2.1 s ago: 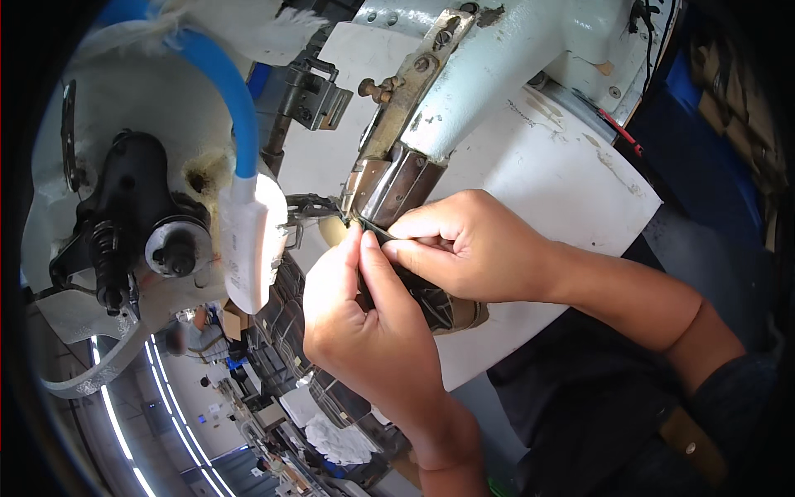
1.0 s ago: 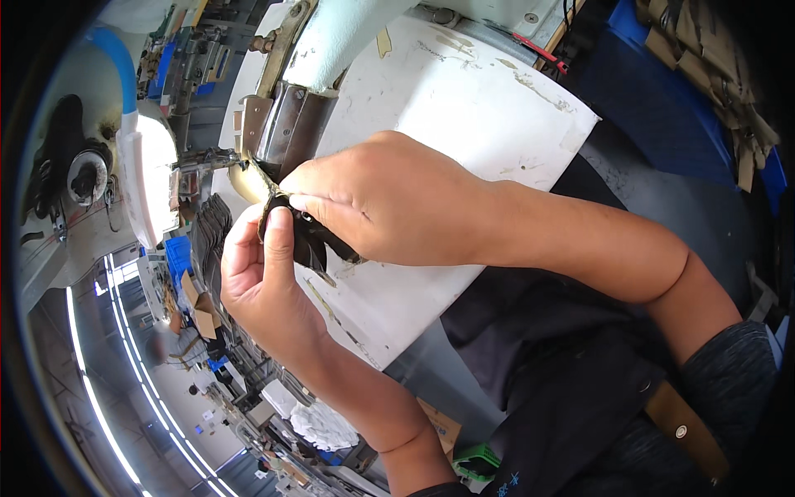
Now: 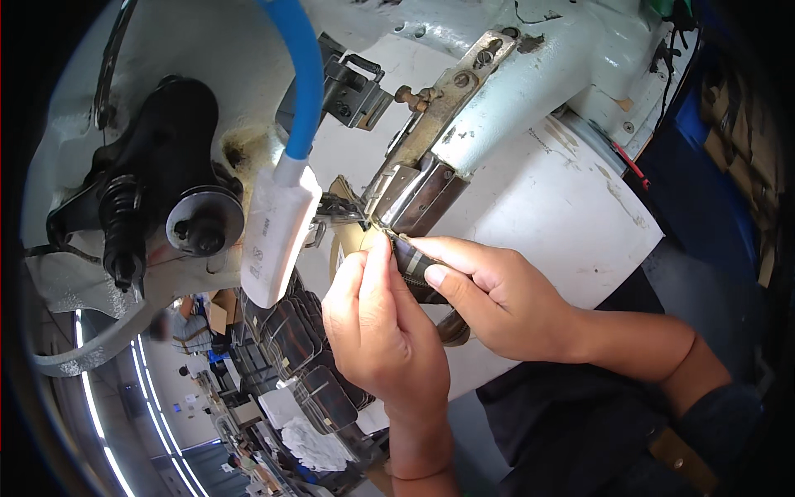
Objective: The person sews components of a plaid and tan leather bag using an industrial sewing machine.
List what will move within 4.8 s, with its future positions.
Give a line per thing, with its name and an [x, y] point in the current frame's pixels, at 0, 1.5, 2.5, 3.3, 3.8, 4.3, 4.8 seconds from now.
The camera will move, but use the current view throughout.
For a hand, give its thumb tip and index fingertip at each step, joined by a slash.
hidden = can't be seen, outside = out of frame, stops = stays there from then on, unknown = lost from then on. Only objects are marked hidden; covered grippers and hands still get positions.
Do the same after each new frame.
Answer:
tan and plaid bag: [412, 271] [405, 286] [400, 290] [398, 302] [401, 304] [409, 307] [375, 260]
left hand: [392, 264]/[377, 241] [367, 252]/[362, 236] [363, 266]/[366, 241] [361, 266]/[361, 240] [377, 256]/[372, 234] [385, 275]/[382, 251] [410, 276]/[401, 253]
right hand: [438, 268]/[400, 245] [394, 240]/[438, 259] [393, 265]/[407, 287] [395, 263]/[430, 287] [395, 259]/[445, 278] [406, 274]/[441, 291] [423, 269]/[431, 278]

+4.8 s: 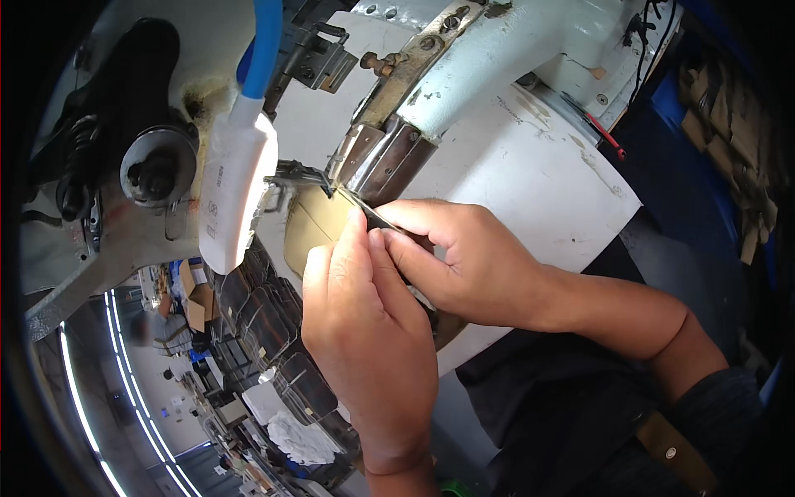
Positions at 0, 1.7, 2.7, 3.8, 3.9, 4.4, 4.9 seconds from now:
tan and plaid bag: [342, 230] [356, 257] [361, 267] [357, 270] [358, 269] [336, 262] [363, 262]
left hand: [378, 244]/[368, 220] [322, 236]/[309, 223] [338, 229]/[341, 204] [328, 233]/[335, 206] [330, 234]/[335, 205] [317, 250]/[328, 205] [311, 252]/[327, 200]
right hand: [391, 238]/[401, 248] [361, 237]/[385, 229] [375, 244]/[368, 227] [373, 227]/[384, 240] [377, 238]/[391, 242] [367, 288]/[385, 263] [393, 245]/[409, 236]

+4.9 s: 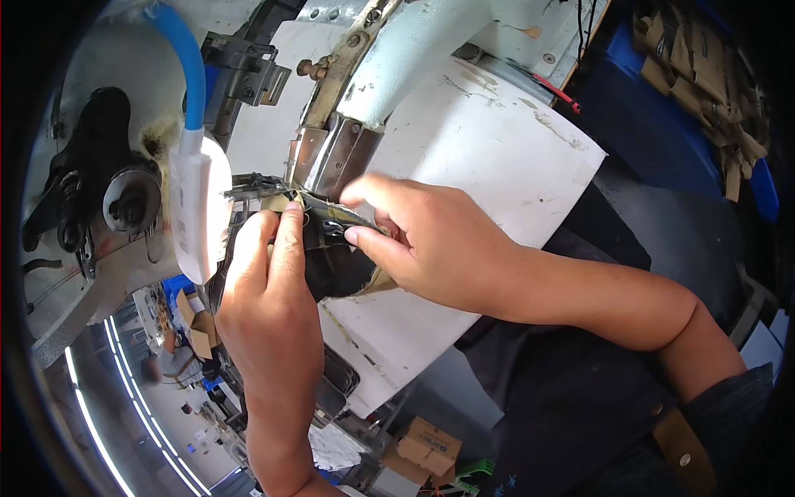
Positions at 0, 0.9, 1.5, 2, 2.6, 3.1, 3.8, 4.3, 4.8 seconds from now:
tan and plaid bag: [333, 255] [284, 216] [329, 259] [334, 258] [325, 240] [335, 261] [340, 257] [346, 258] [351, 260]
left hand: [284, 254]/[290, 204] [314, 227]/[303, 209] [269, 244]/[273, 217] [305, 253]/[291, 229] [333, 254]/[311, 224] [320, 254]/[309, 229] [327, 243]/[312, 216] stops
right hand: [358, 234]/[373, 223] [335, 233]/[345, 253] [375, 226]/[324, 218] [377, 246]/[322, 231] [344, 246]/[322, 259] [346, 249]/[323, 252] [354, 234]/[320, 236] [353, 242]/[320, 237] [355, 239]/[318, 226]

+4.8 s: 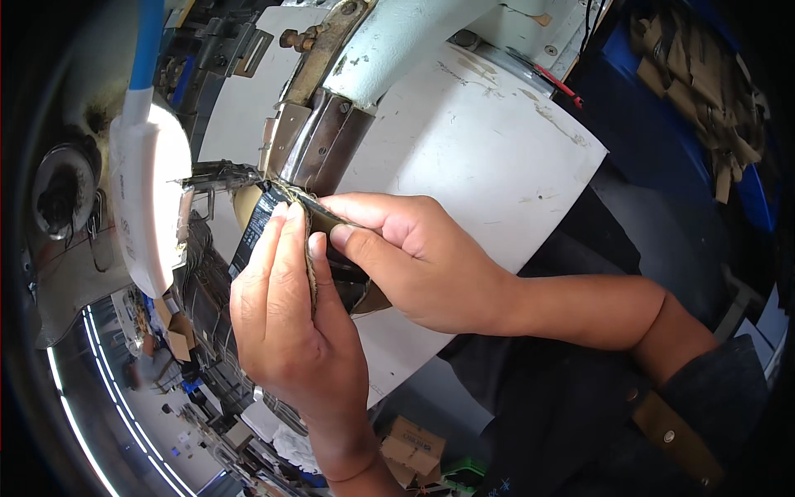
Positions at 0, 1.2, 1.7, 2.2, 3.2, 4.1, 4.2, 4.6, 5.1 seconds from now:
tan and plaid bag: [335, 263] [298, 270] [308, 275] [305, 267] [295, 232] [324, 264] [317, 258] [312, 262] [339, 271]
left hand: [314, 243]/[294, 210] [277, 264]/[264, 232] [293, 256]/[279, 224] [290, 241]/[278, 214] [309, 251]/[291, 210] [280, 267]/[289, 219] [274, 260]/[282, 210] [263, 248]/[272, 199] [289, 231]/[278, 210]
right hand: [339, 238]/[297, 223] [324, 254]/[293, 237] [328, 254]/[296, 237] [317, 239]/[288, 221] [321, 246]/[309, 212] [350, 240]/[326, 216] [337, 231]/[321, 212] [321, 219]/[347, 224] [329, 220]/[355, 227]

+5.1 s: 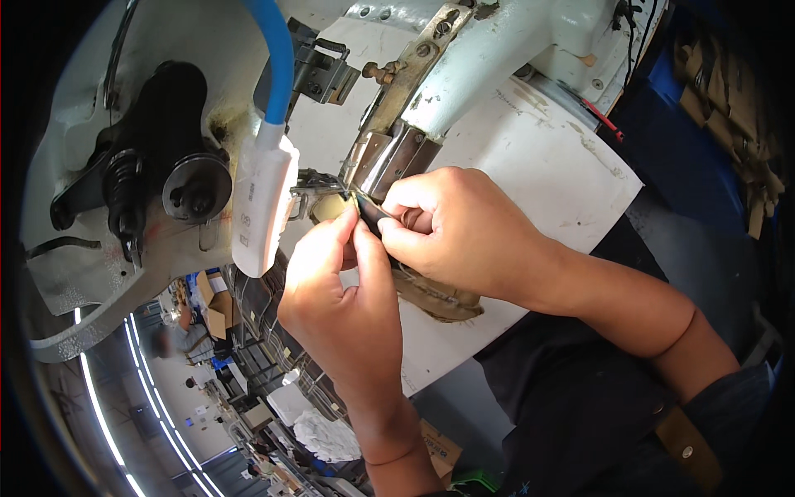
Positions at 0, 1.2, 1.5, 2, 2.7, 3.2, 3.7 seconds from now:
tan and plaid bag: [400, 271] [401, 264] [403, 269] [377, 261] [369, 237] [405, 230] [358, 272]
left hand: [361, 233]/[353, 215] [367, 264]/[341, 249] [380, 287]/[344, 265] [354, 288]/[314, 264] [314, 249]/[326, 223] [358, 229]/[374, 211] [359, 299]/[368, 282]
right hand: [396, 227]/[417, 236] [421, 259]/[446, 260] [436, 265]/[464, 289] [404, 239]/[403, 256] [484, 173]/[487, 173] [581, 119]/[563, 88] [623, 115]/[610, 95]

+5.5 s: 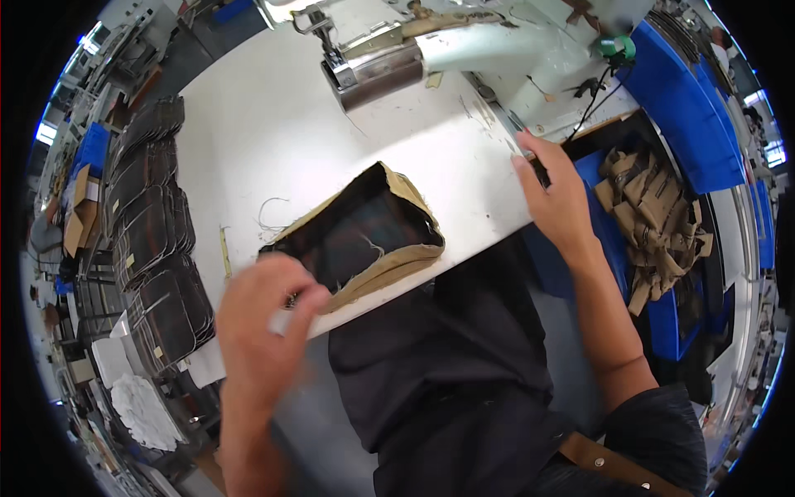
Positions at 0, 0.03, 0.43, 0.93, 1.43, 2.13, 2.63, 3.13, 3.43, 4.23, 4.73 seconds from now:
tan and plaid bag: [358, 242] [358, 242] [342, 246] [362, 292] [373, 301] [379, 329] [396, 341] [384, 271] [359, 234] [350, 246] [355, 249]
left hand: [318, 287]/[304, 258] [312, 273]/[298, 243] [305, 199]/[308, 206] [333, 299]/[341, 248] [319, 247]/[336, 252] [365, 253]/[374, 256] [339, 254]/[365, 276] [322, 290]/[312, 283] [268, 238]/[261, 230] [249, 273]/[257, 261] [170, 370]/[156, 328]
right hand: [515, 161]/[519, 133] [505, 166]/[512, 137] [356, 174]/[369, 182] [364, 197]/[362, 203] [388, 198]/[387, 214] [381, 241]/[394, 266] [392, 221]/[374, 246] [385, 287]/[368, 279] [409, 199]/[394, 189] [420, 192]/[416, 181] [469, 181]/[440, 193]

